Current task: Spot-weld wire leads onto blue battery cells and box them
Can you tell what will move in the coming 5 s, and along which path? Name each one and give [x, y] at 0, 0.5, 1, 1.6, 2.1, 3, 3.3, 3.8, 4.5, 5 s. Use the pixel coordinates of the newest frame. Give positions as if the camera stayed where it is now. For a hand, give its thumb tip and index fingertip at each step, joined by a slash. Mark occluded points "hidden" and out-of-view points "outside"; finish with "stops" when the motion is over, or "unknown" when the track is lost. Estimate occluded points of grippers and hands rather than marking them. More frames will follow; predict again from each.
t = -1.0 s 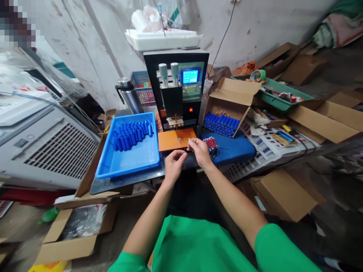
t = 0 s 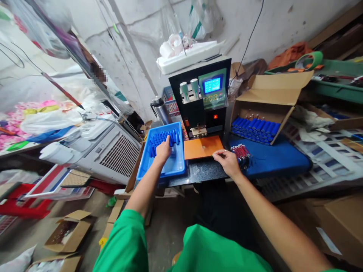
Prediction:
blue battery cell: hidden hidden [195, 141] [204, 139] [201, 140] [201, 140] [201, 140] [202, 140] stops
thin wire lead: [217, 154] [217, 157] [220, 151] [209, 137] [204, 136] [203, 137] [204, 137] [206, 139] [209, 141] [209, 140]
left hand: [170, 147]/[168, 137] [173, 147]/[170, 144] [201, 141]/[199, 140] [206, 142]/[204, 139] [205, 142]/[204, 139] [204, 141]/[204, 138] [204, 141]/[204, 138] [204, 142]/[204, 139] [201, 149]/[199, 145] [201, 145]/[200, 148]
right hand: [213, 154]/[214, 156] [214, 156]/[216, 158] [218, 147]/[219, 150] [210, 135]/[210, 137] [204, 135]/[202, 137] [203, 136]/[202, 137] [203, 136]/[202, 137] [206, 138]/[207, 142] [207, 138]/[210, 143] [208, 139]/[210, 143]

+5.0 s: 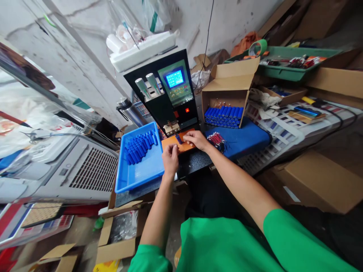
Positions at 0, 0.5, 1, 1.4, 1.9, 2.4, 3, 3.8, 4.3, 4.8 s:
left hand: [177, 144]/[178, 147] [183, 139]/[182, 144] [184, 146]/[184, 138] [180, 142]/[179, 136] stops
right hand: [183, 137]/[186, 140] [182, 139]/[185, 141] [184, 135]/[187, 138] [184, 134]/[187, 138] [184, 134]/[187, 138] [180, 132]/[182, 136] stops

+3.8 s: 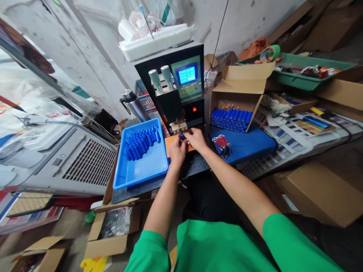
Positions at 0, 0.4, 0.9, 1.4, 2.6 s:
left hand: [185, 140]/[184, 135] [185, 140]/[184, 136] [185, 140]/[185, 136] [186, 139]/[184, 139] [223, 106]/[220, 113]
right hand: [184, 132]/[185, 135] [184, 133]/[185, 136] [182, 132]/[185, 136] [219, 129]/[218, 132] [234, 129]/[232, 133]

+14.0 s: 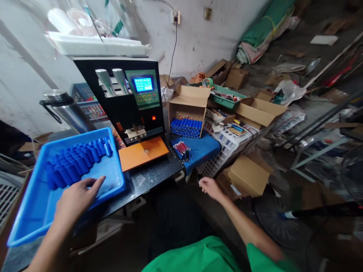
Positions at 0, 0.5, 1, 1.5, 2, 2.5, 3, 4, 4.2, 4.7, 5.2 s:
thin wire lead: hidden hidden [185, 143] [198, 128] [189, 137] [166, 158] [167, 165] [178, 155] [172, 155] [158, 154] [157, 152]
left hand: [104, 178]/[98, 185] [104, 179]/[98, 186] [104, 180]/[99, 186] [100, 177]/[95, 186] [157, 162]/[155, 157] [163, 163]/[163, 166] [168, 166]/[165, 168] [151, 174]/[150, 174] [121, 174]/[122, 174] [79, 185]/[73, 175] [85, 176]/[81, 175]
right hand: [198, 182]/[200, 186] [185, 142]/[183, 144] [184, 143]/[184, 143] [196, 129]/[197, 129] [186, 135]/[188, 137] [169, 155]/[173, 152] [168, 163]/[169, 165] [181, 155]/[181, 157] [173, 149]/[174, 151] [157, 152]/[159, 155] [158, 150]/[159, 153]

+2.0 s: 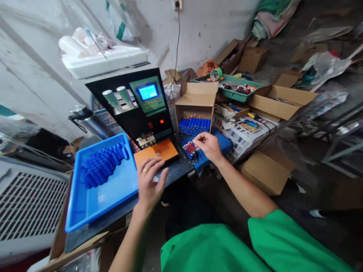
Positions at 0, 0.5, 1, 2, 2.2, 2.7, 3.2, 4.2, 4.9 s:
thin wire lead: [196, 141] [175, 163] [177, 168] [187, 158] [181, 157] [168, 156] [167, 155] [156, 147] [154, 149]
blue battery cell: hidden hidden hidden hidden hidden hidden [101, 181] [152, 154] [151, 156]
left hand: [166, 168]/[164, 163] [172, 167]/[173, 169] [177, 169]/[175, 171] [162, 178]/[161, 177] [137, 178]/[138, 177] [107, 185]/[101, 176] [110, 178]/[106, 177] [158, 154]/[156, 151] [157, 154]/[156, 152]
right hand: [192, 140]/[195, 141] [177, 160]/[181, 156] [177, 167]/[178, 167] [189, 158]/[190, 159] [181, 153]/[182, 154] [166, 155]/[169, 157] [168, 153]/[169, 155] [156, 146]/[158, 149] [154, 148]/[155, 150]

